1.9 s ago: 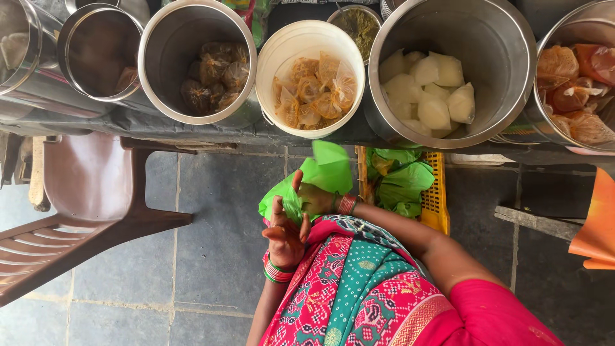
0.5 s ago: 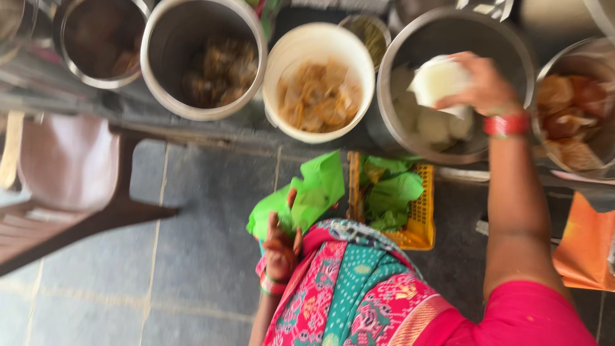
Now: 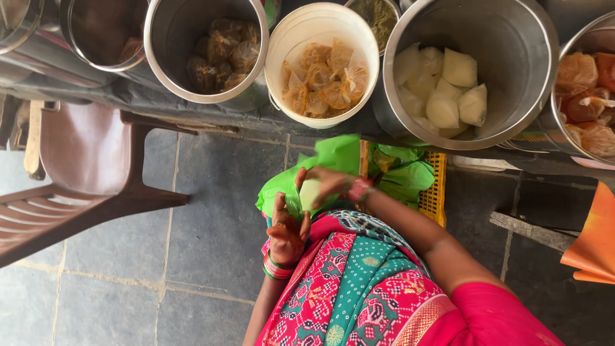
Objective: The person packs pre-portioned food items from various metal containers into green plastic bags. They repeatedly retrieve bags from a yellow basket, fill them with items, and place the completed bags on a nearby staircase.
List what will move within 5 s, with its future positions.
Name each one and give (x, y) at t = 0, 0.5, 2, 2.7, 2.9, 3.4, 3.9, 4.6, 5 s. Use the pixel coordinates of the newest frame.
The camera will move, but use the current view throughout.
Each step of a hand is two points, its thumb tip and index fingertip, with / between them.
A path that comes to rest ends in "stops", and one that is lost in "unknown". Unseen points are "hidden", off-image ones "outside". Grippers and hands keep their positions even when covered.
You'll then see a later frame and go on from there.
green plastic bag: (309, 179) (314, 188) (307, 192) (299, 188) (306, 186) (318, 186) (329, 203) (353, 262) (406, 312)
white food packets: hidden hidden (453, 117) (314, 189) (305, 193) hidden hidden hidden hidden
left hand: (266, 233)/(283, 190) (264, 232)/(282, 192) (261, 246)/(274, 206) (259, 233)/(279, 193) (259, 232)/(277, 192) (269, 228)/(286, 196) (284, 230)/(300, 205) (345, 257)/(357, 245) (412, 301)/(417, 287)
right hand: (317, 208)/(298, 188) (332, 202)/(310, 185) (435, 125)/(447, 92) (320, 208)/(320, 169) (300, 203)/(296, 180) (353, 166)/(354, 148) (373, 195)/(375, 186) (368, 283)/(371, 275) (415, 331)/(410, 328)

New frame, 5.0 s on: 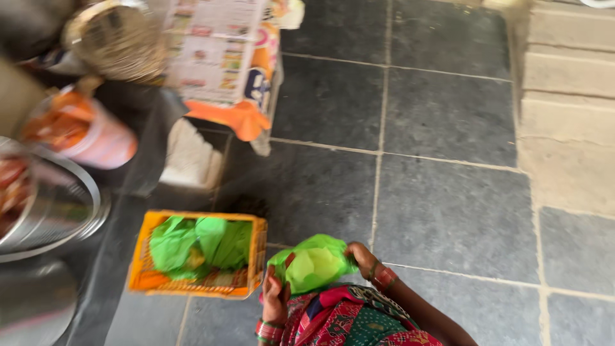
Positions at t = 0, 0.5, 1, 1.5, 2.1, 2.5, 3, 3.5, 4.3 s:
green plastic bag: (312, 264) (365, 181) (383, 90) (406, 14) outside outside outside outside outside
left hand: (275, 277)/(280, 257) (357, 182)/(357, 166) (411, 105)/(401, 86) (431, 27)/(422, 19) outside outside outside outside outside
right hand: (342, 246)/(342, 248) (385, 182)/(392, 177) (416, 80)/(393, 91) outside/(406, 22) outside outside outside outside outside

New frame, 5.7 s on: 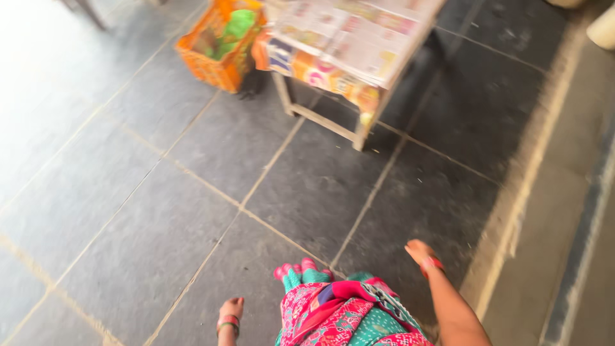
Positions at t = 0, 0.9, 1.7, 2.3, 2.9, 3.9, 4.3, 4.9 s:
green plastic bag: hidden (224, 47) (224, 47) (237, 56) (219, 40) outside outside outside
left hand: (250, 286)/(244, 288) (194, 115)/(174, 100) (233, 108)/(228, 110) (250, 112)/(250, 116) (219, 88)/(218, 90) (192, 3)/(192, 6) outside outside
right hand: (397, 241)/(403, 236) (197, 105)/(187, 89) (221, 64)/(225, 61) (224, 73)/(228, 73) (229, 36)/(229, 36) outside outside outside

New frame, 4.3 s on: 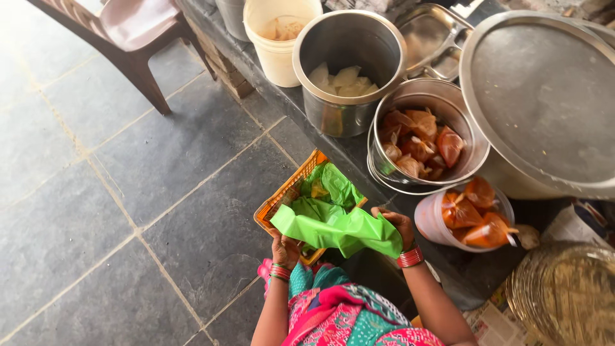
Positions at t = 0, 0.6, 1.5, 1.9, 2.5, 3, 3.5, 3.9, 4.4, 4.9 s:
green plastic bag: (336, 231) (288, 220) (299, 220) (301, 238) (291, 231) (288, 217) (309, 217) (281, 217) (288, 222) (299, 220)
left hand: (273, 223)/(296, 214) (286, 220)/(287, 215) (278, 263)/(281, 252) (293, 232)/(292, 220) (270, 219)/(271, 215) (261, 221)/(242, 202) (278, 209)/(281, 206) (271, 211)/(278, 211) (239, 214)/(246, 211) (272, 205)/(280, 202)
right hand: (387, 213)/(382, 218) (350, 218)/(350, 212) (316, 225)/(315, 218) (301, 232)/(302, 227) (316, 217)/(317, 213) (323, 199)/(324, 195) (338, 188)/(341, 183) (290, 237)/(298, 218) (337, 225)/(338, 217) (412, 151)/(409, 143)

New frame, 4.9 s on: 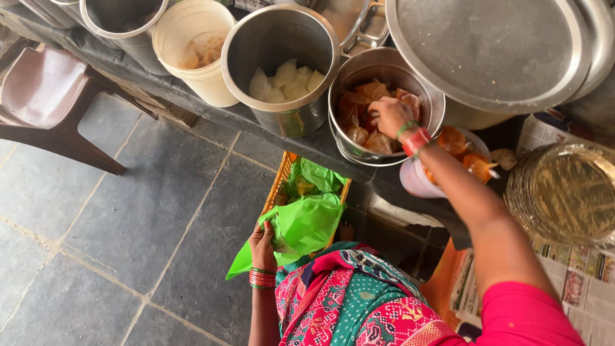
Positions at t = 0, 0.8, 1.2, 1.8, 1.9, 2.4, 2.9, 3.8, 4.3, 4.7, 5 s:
green plastic bag: (298, 227) (313, 198) (301, 205) (305, 211) (305, 211) (295, 217) (301, 212) (310, 215) (340, 211) (307, 216) (305, 208)
orange curry packets: (382, 111) (369, 95) (320, 209) hidden hidden hidden hidden hidden hidden hidden hidden
orange curry packets: hidden hidden hidden (366, 135) (364, 135) (392, 119) (367, 117) hidden hidden hidden hidden
orange curry packets: hidden hidden hidden hidden hidden hidden hidden hidden hidden (371, 99) (375, 138)
left hand: (267, 223)/(273, 216) (280, 217)/(288, 211) (290, 205)/(298, 200) (275, 214)/(275, 210) (276, 216)/(276, 208) (277, 223)/(274, 214) (277, 219)/(275, 210) (260, 227)/(270, 216) (293, 224)/(301, 213) (276, 235)/(287, 224) (271, 237)/(279, 225)
right hand: (377, 120)/(371, 112) (384, 93)/(384, 90) (318, 211)/(315, 196) (363, 135)/(356, 131) (364, 132)/(352, 130) (380, 110)/(379, 104) (372, 111)/(373, 109) (327, 214)/(312, 201) (365, 105)/(360, 99) (372, 94)/(366, 91) (382, 127)/(366, 125)

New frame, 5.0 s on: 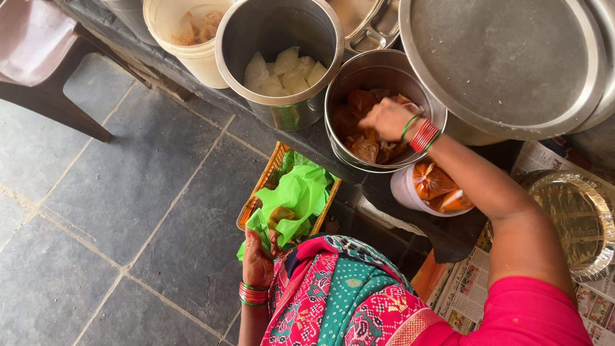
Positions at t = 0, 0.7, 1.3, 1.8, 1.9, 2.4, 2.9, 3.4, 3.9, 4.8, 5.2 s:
green plastic bag: (288, 205) (311, 205) (298, 215) (301, 220) (301, 219) (302, 210) (302, 210) (312, 202) (299, 222) (300, 209) (294, 211)
orange curry packets: (369, 140) (374, 162) hidden hidden hidden hidden hidden hidden hidden hidden hidden
orange curry packets: hidden hidden (408, 115) (401, 105) (398, 104) (376, 106) (371, 127) (293, 207) hidden hidden hidden
orange curry packets: hidden hidden hidden hidden hidden hidden hidden hidden (369, 114) (361, 117) (346, 181)
left hand: (250, 231)/(260, 219) (267, 219)/(286, 204) (251, 224)/(273, 203) (252, 225)/(275, 206) (251, 226)/(271, 206) (252, 218)/(273, 200) (254, 218)/(278, 196) (247, 224)/(270, 194) (236, 244)/(268, 211) (237, 233)/(268, 203) (241, 230)/(272, 198)
right hand: (378, 130)/(362, 126) (391, 151)/(389, 148) (323, 192)/(320, 190) (399, 93)/(398, 87) (393, 95)/(393, 89) (367, 84)/(371, 92) (387, 118)/(383, 117) (291, 212)/(283, 207) (359, 110)/(356, 104) (374, 110)/(370, 111) (360, 166)/(359, 164)

